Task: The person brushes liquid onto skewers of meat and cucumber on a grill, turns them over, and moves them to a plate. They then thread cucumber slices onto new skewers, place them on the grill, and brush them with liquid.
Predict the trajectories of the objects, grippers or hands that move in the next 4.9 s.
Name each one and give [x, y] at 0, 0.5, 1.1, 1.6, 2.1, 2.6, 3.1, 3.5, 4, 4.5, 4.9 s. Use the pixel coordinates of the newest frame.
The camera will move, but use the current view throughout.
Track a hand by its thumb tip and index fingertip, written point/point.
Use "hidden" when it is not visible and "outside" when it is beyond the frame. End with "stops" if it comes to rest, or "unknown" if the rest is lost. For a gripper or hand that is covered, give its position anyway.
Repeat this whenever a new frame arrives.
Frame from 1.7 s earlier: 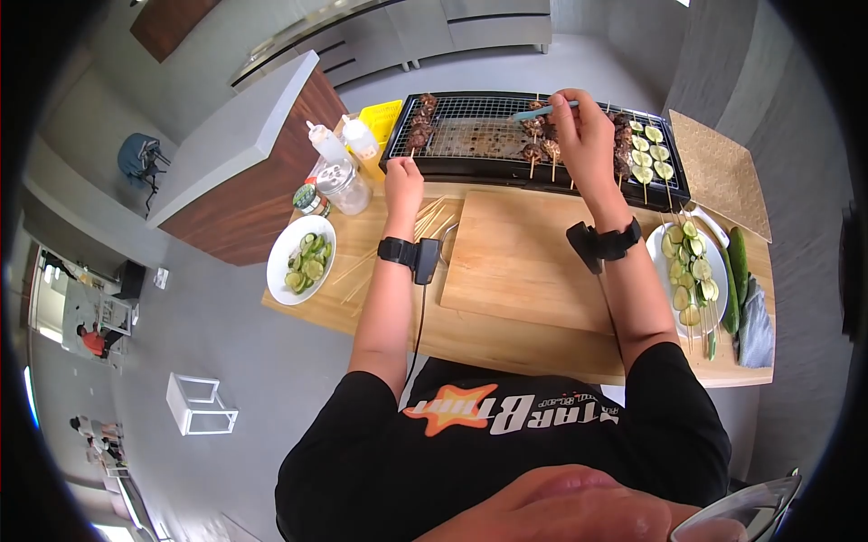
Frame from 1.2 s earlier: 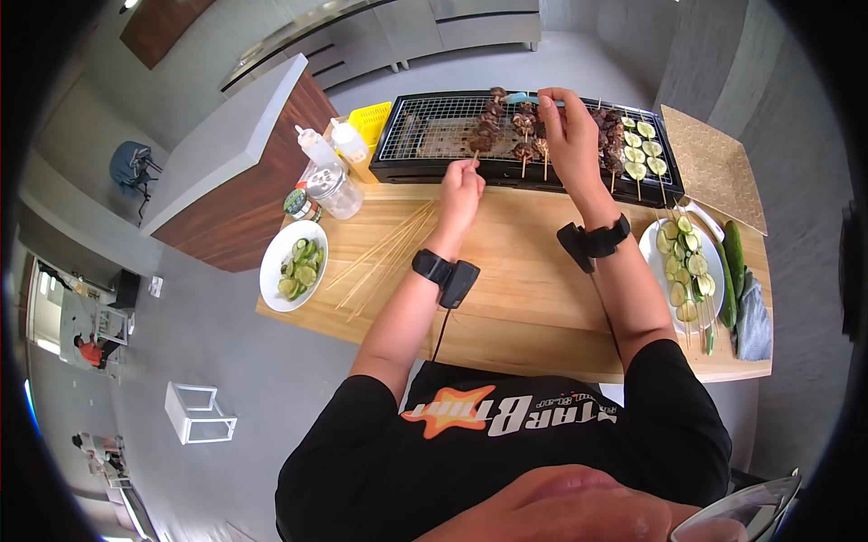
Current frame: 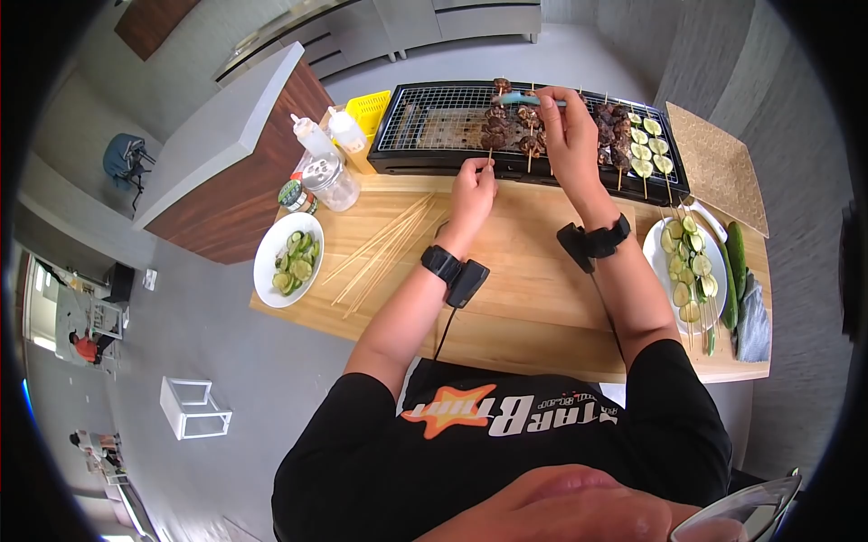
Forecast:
light blue basting brush: [523, 99] [530, 88] [507, 132] [506, 129] [504, 126] [521, 109] [530, 99] [540, 95] [556, 90] [569, 85] [556, 114]
meat skewer: [495, 121] [497, 118] [499, 112] [490, 111] [495, 118] [500, 121] [447, 100] [392, 118] [402, 114] [412, 114] [412, 114]
left hand: [491, 167]/[493, 166] [493, 170]/[492, 170] [490, 169]/[490, 171] [476, 160]/[486, 161] [480, 167]/[492, 170] [482, 164]/[475, 164] [433, 147]/[436, 150] [383, 153]/[385, 157] [383, 152]/[384, 155] [397, 156]/[380, 154] [524, 168]/[520, 180]
right hand: [540, 102]/[541, 99] [544, 105]/[544, 94] [523, 112]/[526, 110] [564, 85]/[559, 81] [523, 113]/[525, 112] [543, 96]/[541, 98] [565, 85]/[559, 85] [577, 82]/[568, 82] [593, 76]/[582, 77] [600, 75]/[592, 73] [568, 88]/[570, 93]

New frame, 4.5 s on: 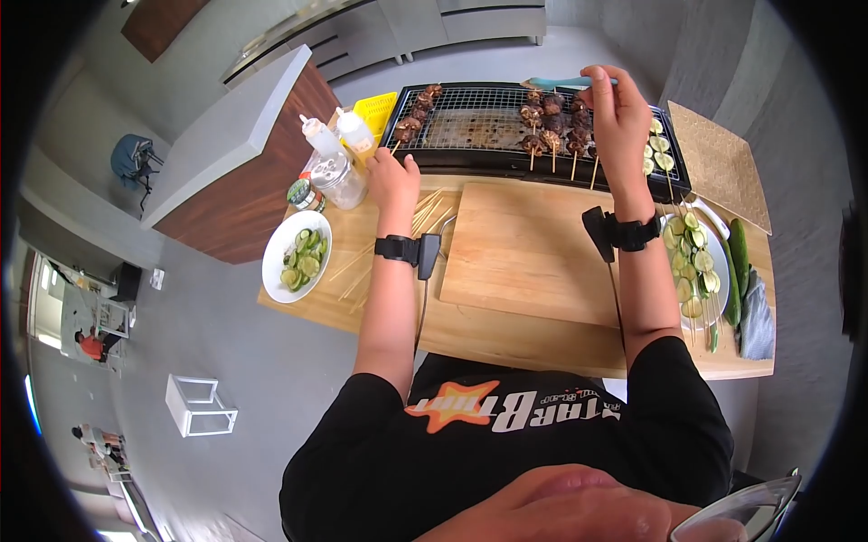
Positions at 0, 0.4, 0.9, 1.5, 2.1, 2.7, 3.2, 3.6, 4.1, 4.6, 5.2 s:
light blue basting brush: [567, 83] [555, 112] [570, 92] [585, 84] [579, 116] [567, 102] [575, 82] [586, 76] [612, 65] [599, 70] [528, 99]
meat skewer: [532, 122] [532, 122] [514, 106] [439, 116] stops
meat skewer: [552, 122] [552, 122] [552, 122] [552, 122] [552, 125] [544, 128] [492, 103] [474, 110] stops
meat skewer: [579, 127] [579, 127] [579, 127] [579, 127] [579, 127] [579, 127] [579, 127] [579, 127] [579, 127] [550, 109] [515, 120]
left hand: [404, 155]/[387, 153] [527, 165]/[523, 177] [510, 152]/[513, 153] [422, 156]/[420, 155] [560, 161]/[562, 171] [530, 165]/[542, 162] [476, 150]/[487, 144] [453, 149]/[459, 147] [561, 170]/[550, 162] [536, 159]/[548, 158] [499, 156]/[512, 160]
right hand: [596, 73]/[589, 71] [566, 86]/[569, 92] [592, 73]/[590, 78] [612, 68]/[606, 69] [584, 88]/[589, 92] [580, 88]/[580, 87] [595, 73]/[594, 73] [606, 69]/[604, 67] [639, 65]/[635, 59] [620, 65]/[618, 62] [545, 102]/[546, 98]

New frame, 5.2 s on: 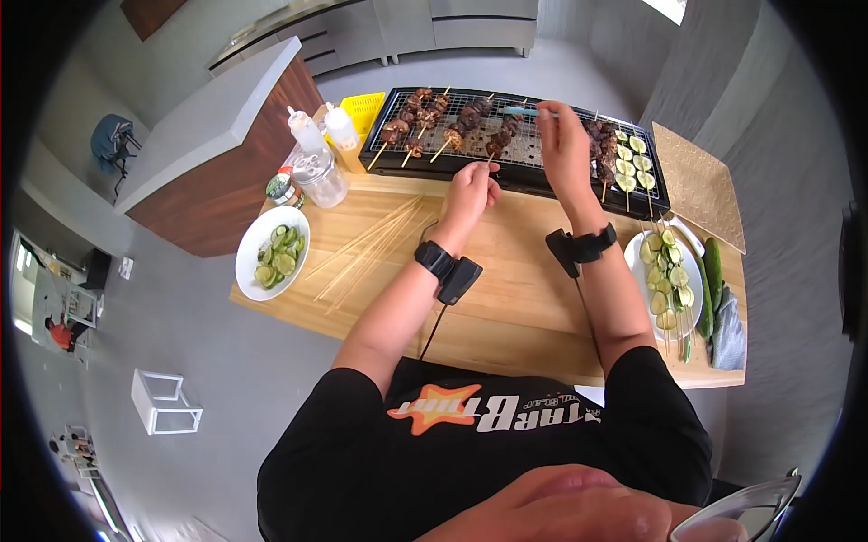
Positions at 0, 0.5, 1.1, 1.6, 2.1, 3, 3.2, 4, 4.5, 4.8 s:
light blue basting brush: [523, 111] [517, 134] [539, 111] [538, 103] [507, 132] [618, 123] [644, 117] [563, 122] [592, 111] [585, 106]
meat skewer: [594, 142] [594, 142] [594, 142] [594, 142] [594, 142] [594, 142] [599, 150] [530, 134] stops
left hand: [486, 164]/[499, 169] [482, 164]/[498, 170] [484, 166]/[497, 169] [479, 164]/[487, 163] [476, 161]/[482, 165] [577, 190]/[566, 195] [581, 186]/[580, 196] [513, 168]/[517, 176] [506, 159]/[511, 170] [510, 164]/[507, 167]
right hand: [540, 116]/[541, 111] [531, 115]/[534, 117] [545, 114]/[545, 112] [558, 102]/[554, 101] [531, 115]/[529, 115] [640, 107]/[640, 110] [672, 108]/[670, 110] [583, 114]/[584, 112] [615, 103]/[611, 101] [600, 108]/[598, 103]

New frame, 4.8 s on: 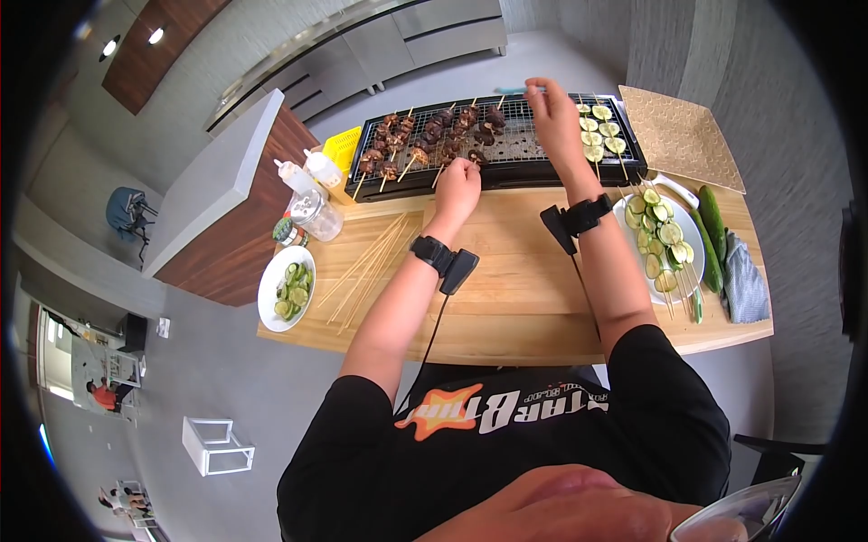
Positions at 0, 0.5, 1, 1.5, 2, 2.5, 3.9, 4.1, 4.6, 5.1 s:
light blue basting brush: [518, 91] [501, 116] [503, 112] [561, 62] [570, 127] [594, 108] [506, 194] [481, 202] [490, 198] [492, 198]
meat skewer: [569, 127] [569, 127] [569, 127] [569, 127] [565, 129] [516, 104] [509, 129] stops
cucumber slice skewer: [590, 133] [590, 133] [590, 133] [590, 133] [590, 133] [590, 133] [590, 133] [590, 133] [579, 127] [538, 133]
left hand: [473, 165]/[473, 169] [469, 160]/[467, 156] [470, 168]/[461, 159] [554, 163]/[554, 173] [562, 163]/[571, 169] [509, 152]/[512, 149] [511, 200]/[527, 212] [495, 211]/[507, 221] [499, 218]/[511, 229] [500, 218]/[512, 229]
right hand: [532, 88]/[531, 84] [516, 91]/[515, 93] [522, 86]/[521, 85] [575, 46]/[582, 44] [579, 109]/[582, 105] [611, 94]/[610, 93] [524, 254]/[505, 244] [555, 193]/[560, 183] [589, 159]/[600, 165] [543, 165]/[545, 180]

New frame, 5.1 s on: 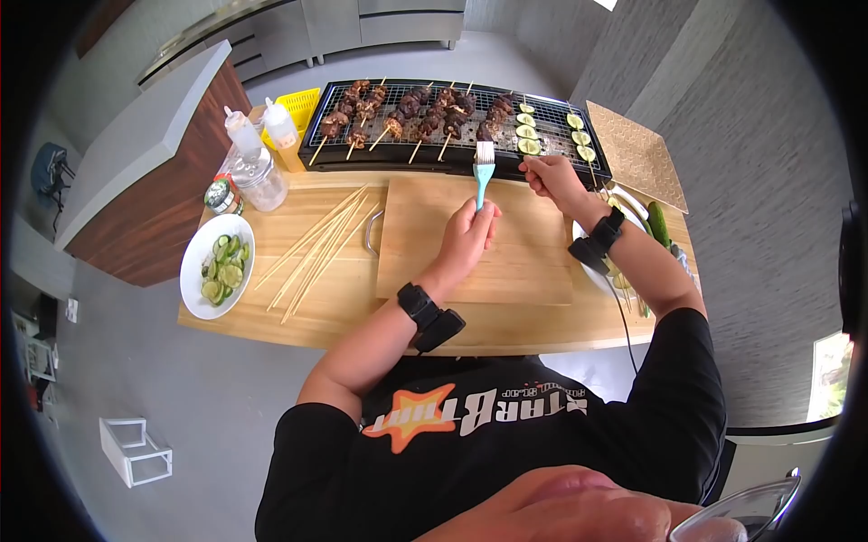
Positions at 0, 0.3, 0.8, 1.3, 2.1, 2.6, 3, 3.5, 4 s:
light blue basting brush: [483, 183] [479, 190] [550, 128] [552, 127] [566, 101] [556, 148] [609, 123] [613, 151] [667, 186]
left hand: [491, 204]/[497, 217] [487, 202]/[502, 216] [521, 170]/[540, 188] [525, 160]/[534, 168] [526, 159]/[527, 165] [522, 160]/[523, 169] [526, 174]/[521, 180] [571, 181]/[570, 186] [594, 175]/[595, 179]
right hand: [525, 160]/[523, 174] [523, 204]/[526, 192] [558, 161]/[550, 146] [562, 124]/[554, 122] [584, 105]/[573, 99] [572, 140]/[562, 139] [619, 115]/[612, 113] [625, 143]/[620, 140] [689, 187]/[676, 181]

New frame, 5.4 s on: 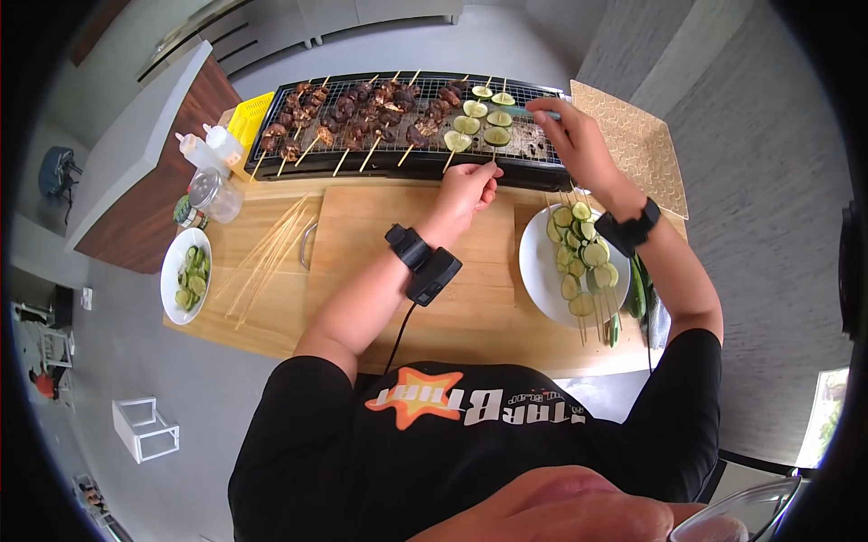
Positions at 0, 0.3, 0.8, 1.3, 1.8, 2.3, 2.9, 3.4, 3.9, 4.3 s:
light blue basting brush: [532, 111] [514, 145] [475, 227] [461, 227] [459, 226] [451, 223] [540, 128] [548, 152] [596, 132] [561, 122]
cucumber slice skewer: hidden hidden hidden [594, 252] [562, 157] [524, 130] [522, 130] [528, 132] stops
left hand: [494, 164]/[500, 176] [480, 163]/[495, 178] [486, 237]/[500, 261] [471, 240]/[479, 262] [468, 241]/[480, 263] [462, 235]/[480, 257] [516, 165]/[535, 194] [520, 169]/[534, 181] [534, 166]/[536, 175] [528, 172]/[533, 180]
right hand: [535, 118]/[532, 108] [533, 188]/[526, 168] [563, 314]/[565, 293] [607, 310]/[613, 311] [573, 211]/[571, 228] [523, 196]/[532, 195] [562, 155]/[553, 139] [569, 161]/[563, 149] [616, 147]/[613, 135] [577, 129]/[573, 119]

